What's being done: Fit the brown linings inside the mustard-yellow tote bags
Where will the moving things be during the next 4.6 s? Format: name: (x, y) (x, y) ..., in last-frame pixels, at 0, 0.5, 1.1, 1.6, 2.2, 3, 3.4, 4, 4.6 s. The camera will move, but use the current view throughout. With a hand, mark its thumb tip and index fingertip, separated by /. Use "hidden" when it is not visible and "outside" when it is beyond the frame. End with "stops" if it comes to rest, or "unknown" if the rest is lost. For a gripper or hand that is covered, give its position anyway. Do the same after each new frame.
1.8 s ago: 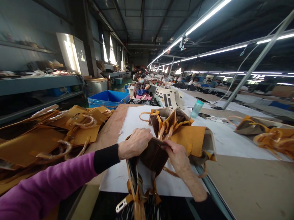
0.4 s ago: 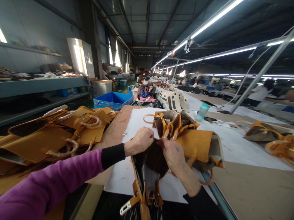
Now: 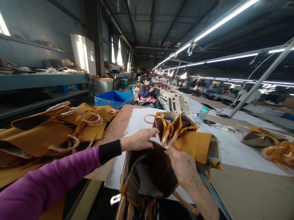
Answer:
mustard-yellow tote bag with brown lining: (149, 172) (152, 172) (159, 171) (163, 178) (164, 179) (166, 180) (163, 175) (162, 173) (158, 169)
left hand: (152, 147)/(158, 138) (153, 146)/(156, 146) (156, 144)/(160, 134) (142, 156)/(148, 149) (151, 148)/(161, 139) (170, 152)/(171, 155) (165, 145)/(166, 150) (164, 143)/(165, 148) (160, 146)/(163, 141)
right hand: (168, 151)/(167, 154) (169, 151)/(169, 156) (166, 145)/(167, 151) (179, 156)/(184, 166) (181, 161)/(183, 171) (183, 160)/(186, 167) (176, 148)/(175, 152) (173, 146)/(175, 151) (174, 149)/(173, 154)

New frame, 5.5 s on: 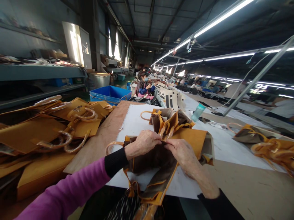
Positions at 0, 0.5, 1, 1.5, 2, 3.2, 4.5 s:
mustard-yellow tote bag with brown lining: (152, 167) (151, 169) (149, 170) (150, 170) (149, 171) (145, 172) (144, 174)
left hand: (159, 142)/(161, 143) (155, 143)/(156, 144) (152, 141)/(150, 146) (154, 140)/(146, 144) (154, 142)/(149, 147) (139, 143)/(139, 144) (132, 144)/(133, 145)
right hand: (165, 145)/(163, 146) (161, 144)/(157, 145) (161, 145)/(162, 150) (156, 142)/(157, 151) (155, 143)/(155, 150) (143, 141)/(149, 149) (137, 141)/(145, 151)

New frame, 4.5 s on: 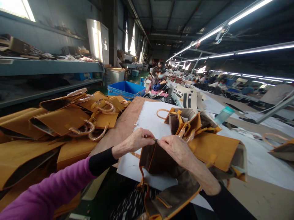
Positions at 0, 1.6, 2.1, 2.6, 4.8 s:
mustard-yellow tote bag with brown lining: (166, 176) hidden (207, 181) (189, 179) (176, 171)
left hand: (154, 142)/(154, 143) (154, 138)/(156, 141) (183, 155)/(178, 142) (166, 146)/(169, 143) (187, 151)/(183, 147)

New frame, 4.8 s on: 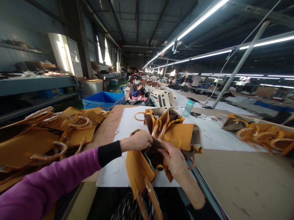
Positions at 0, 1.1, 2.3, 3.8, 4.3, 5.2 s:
left hand: (154, 143)/(153, 140) (150, 139)/(149, 142) (150, 137)/(149, 141) (146, 139)/(145, 137) (141, 137)/(142, 140) (142, 134)/(144, 137)
right hand: (161, 149)/(158, 142) (163, 144)/(161, 143) (165, 144)/(163, 144) (157, 139)/(157, 142) (160, 142)/(160, 146) (153, 138)/(155, 138)

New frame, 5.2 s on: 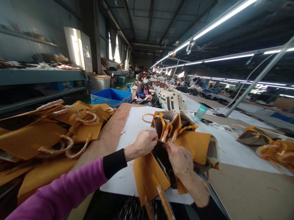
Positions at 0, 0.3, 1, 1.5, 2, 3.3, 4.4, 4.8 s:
mustard-yellow tote bag with brown lining: (157, 168) (156, 168) (162, 176) (167, 174) (167, 173) (166, 170) (165, 176) (165, 175)
left hand: (153, 141)/(155, 144) (153, 140)/(154, 143) (153, 144)/(161, 144) (160, 146)/(164, 143) (159, 140)/(163, 140) (154, 194)/(154, 157) (150, 153)/(152, 149) (152, 147)/(154, 145)
right hand: (165, 146)/(166, 146) (160, 142)/(160, 143) (171, 151)/(171, 155) (172, 148)/(173, 151) (166, 143)/(166, 141) (171, 143)/(170, 147) (186, 158)/(193, 170) (186, 158)/(193, 170)

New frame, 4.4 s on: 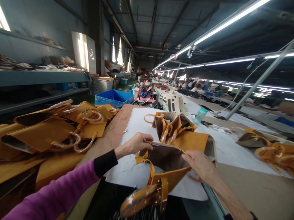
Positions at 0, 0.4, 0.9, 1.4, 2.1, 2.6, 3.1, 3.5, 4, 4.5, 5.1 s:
left hand: (152, 148)/(152, 145) (153, 143)/(155, 141) (151, 149)/(152, 150) (151, 148)/(153, 148) (152, 148)/(154, 147) (153, 148)/(155, 149) (153, 155)/(155, 156) (157, 148)/(158, 151) (159, 145)/(162, 145) (169, 145)/(173, 147) (169, 150)/(172, 146)
right hand: (183, 154)/(189, 164) (183, 154)/(189, 164) (182, 154)/(189, 163) (183, 154)/(188, 163) (182, 153)/(186, 162) (183, 153)/(186, 161) (182, 151)/(184, 158) (182, 150)/(185, 158) (182, 152)/(186, 160) (184, 152)/(189, 161) (185, 153)/(192, 162)

